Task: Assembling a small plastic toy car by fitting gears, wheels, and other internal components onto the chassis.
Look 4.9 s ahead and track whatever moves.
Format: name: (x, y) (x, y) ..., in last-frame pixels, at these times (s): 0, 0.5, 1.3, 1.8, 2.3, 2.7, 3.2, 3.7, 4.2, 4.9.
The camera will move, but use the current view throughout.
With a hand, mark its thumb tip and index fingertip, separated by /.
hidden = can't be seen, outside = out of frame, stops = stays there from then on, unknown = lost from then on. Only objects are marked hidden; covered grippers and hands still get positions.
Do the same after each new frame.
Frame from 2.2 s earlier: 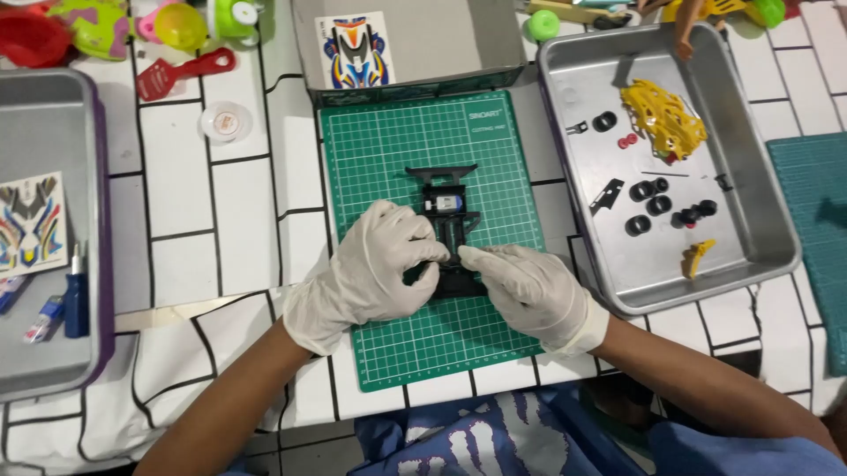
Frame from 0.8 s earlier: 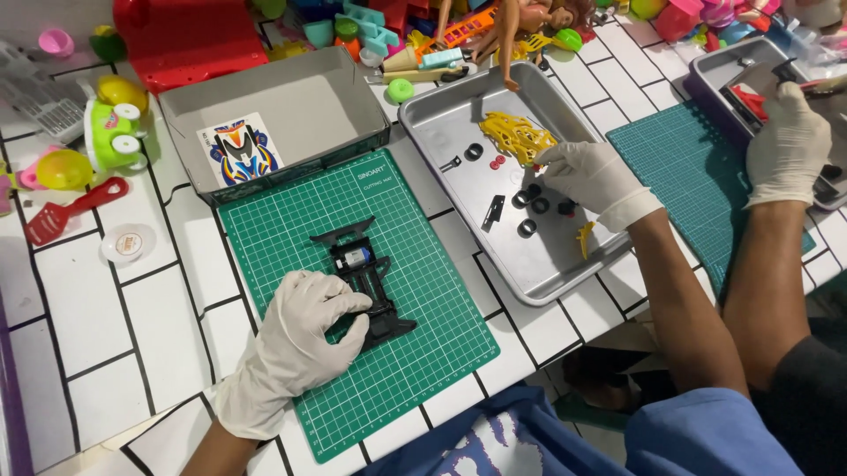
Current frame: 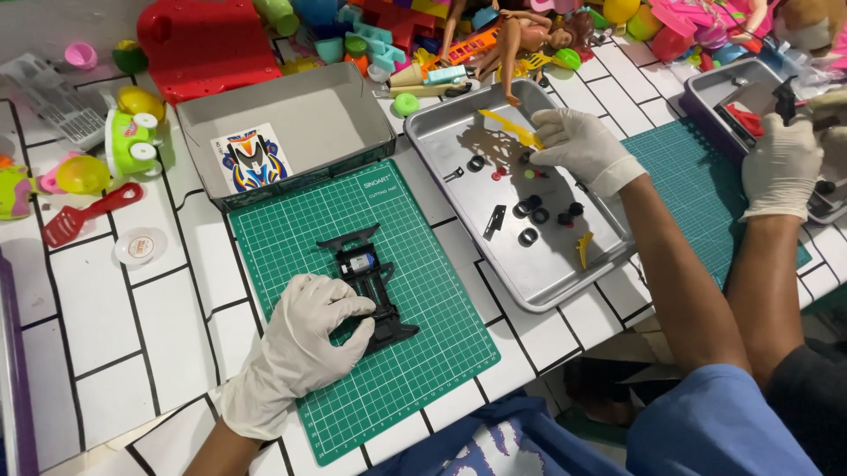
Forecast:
yellow car body shell: (511, 128) (497, 143) (497, 143) (497, 143) (497, 143) (497, 143) (497, 143) (495, 141) (560, 123) (550, 132)
left hand: (371, 317)/(371, 313) (359, 305)/(363, 285) (391, 341)/(388, 297) (389, 333)/(389, 303) (385, 335)/(398, 304) (389, 337)/(383, 284) (355, 306)/(342, 266) (358, 304)/(347, 259) (360, 307)/(347, 262) (363, 310)/(351, 264)
right hand: (531, 159)/(533, 122) (553, 176)/(538, 150) (571, 179)/(561, 161) (591, 176)/(573, 166) (576, 186)/(568, 161) (571, 185)/(563, 160) (572, 179)/(537, 157) (521, 170)/(522, 128) (594, 152)/(590, 108) (582, 157)/(581, 113)

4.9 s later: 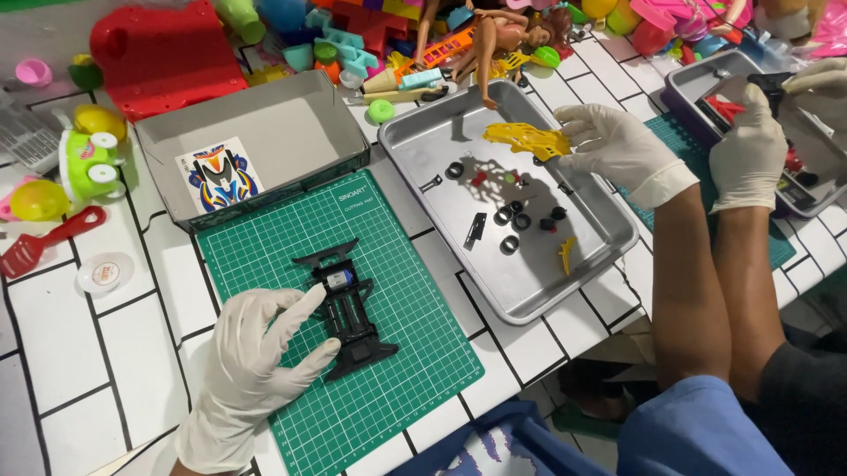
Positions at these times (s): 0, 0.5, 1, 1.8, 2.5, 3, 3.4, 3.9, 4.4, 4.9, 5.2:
yellow car body shell: (527, 139) (469, 149) stops
left hand: (336, 337)/(320, 290) (340, 334)/(324, 286) (342, 333)/(328, 284) (342, 333)/(328, 284) (341, 332)/(327, 284) (342, 334)/(327, 284) (338, 335)/(327, 286) (340, 333)/(330, 282) (327, 325)/(312, 285) (320, 317)/(302, 281) (321, 326)/(306, 284)
right hand: (560, 163)/(558, 118) (495, 168)/(499, 139) (567, 209)/(552, 205) (567, 213)/(559, 203) (562, 197)/(539, 184) (545, 204)/(528, 179) (550, 182)/(539, 169) (513, 178)/(507, 174) (530, 174)/(519, 182) (533, 182)/(522, 172) (493, 187)/(479, 183)

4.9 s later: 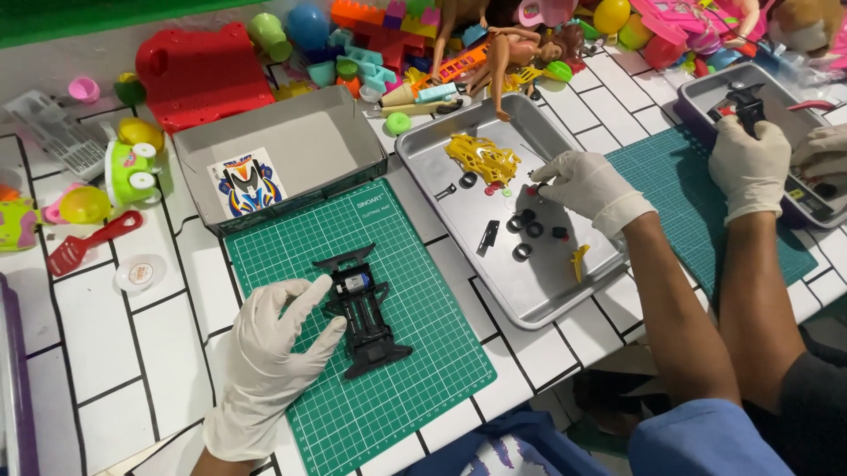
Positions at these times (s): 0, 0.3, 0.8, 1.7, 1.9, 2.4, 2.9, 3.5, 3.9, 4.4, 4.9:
right hand: (547, 191)/(535, 181) (507, 195)/(493, 191) (514, 190)/(495, 182) (540, 191)/(518, 189) (534, 186)/(511, 187) (510, 193)/(479, 191) (497, 208)/(475, 194) (492, 205)/(469, 189) (493, 206)/(470, 190) (490, 206)/(463, 193) (485, 206)/(469, 199)

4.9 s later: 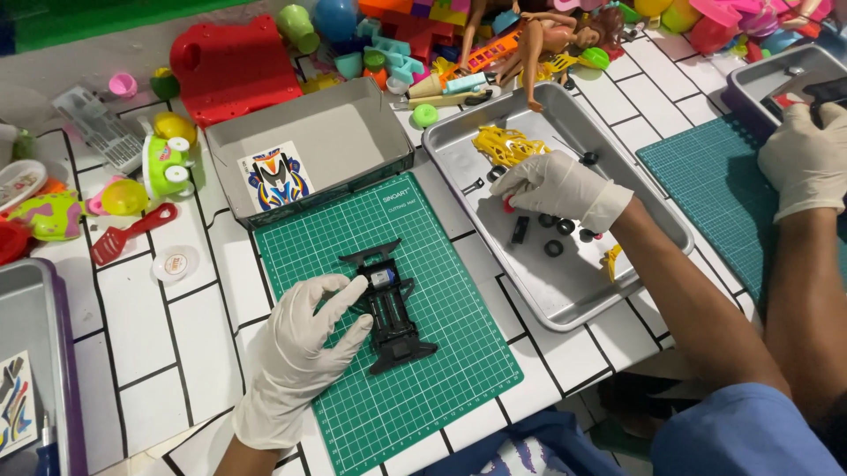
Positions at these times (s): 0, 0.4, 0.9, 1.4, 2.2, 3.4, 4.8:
right hand: (513, 201)/(496, 194) (512, 200)/(501, 199) (511, 205)/(497, 197) (511, 203)/(503, 195) (515, 207)/(508, 201) (511, 214)/(501, 205) (517, 211)/(516, 187)

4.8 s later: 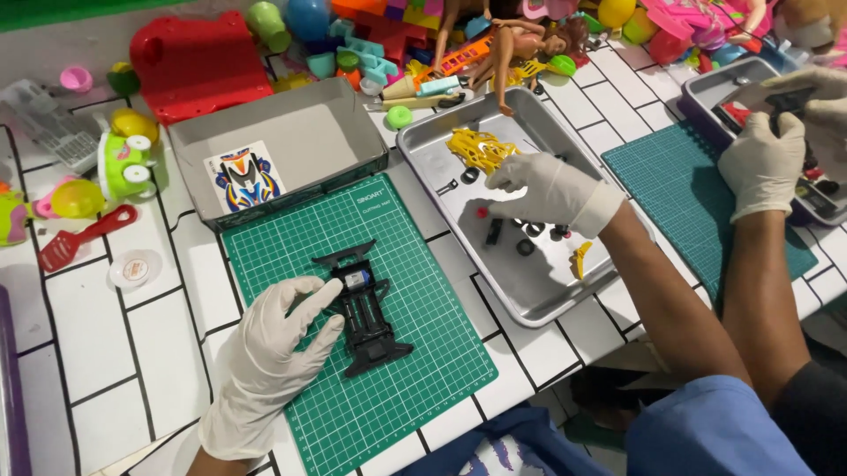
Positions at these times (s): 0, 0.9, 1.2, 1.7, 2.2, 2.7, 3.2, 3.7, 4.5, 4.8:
small red roller: (482, 212) (482, 212) (482, 212) (482, 212) (482, 212) (482, 211) hidden hidden (439, 163) hidden
left hand: (336, 314)/(335, 282) (339, 314)/(338, 279) (340, 314)/(339, 278) (336, 314)/(335, 279) (334, 314)/(332, 280) (334, 315)/(332, 281) (334, 314)/(331, 280) (329, 307)/(325, 274) (316, 313)/(318, 281) (319, 312)/(318, 282)
right hand: (492, 210)/(491, 187) (578, 234)/(572, 232) (594, 227)/(573, 220) (506, 210)/(482, 195) (491, 214)/(468, 192) (488, 215)/(475, 201) (484, 219)/(479, 224) (472, 205)/(462, 192) (445, 183)/(426, 162) (440, 174)/(425, 161)

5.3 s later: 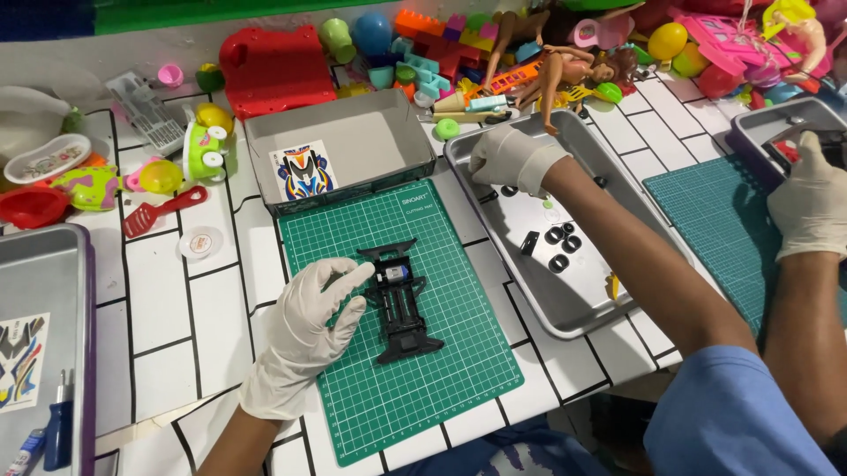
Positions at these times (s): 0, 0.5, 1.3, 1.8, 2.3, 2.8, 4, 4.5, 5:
right hand: (475, 182)/(469, 176) (478, 173)/(479, 172) (476, 178)/(481, 177) (482, 177)/(483, 178) (483, 186)/(488, 182) (485, 185)/(474, 179) (493, 176)/(475, 176) (530, 138)/(519, 118) (546, 194)/(551, 154)

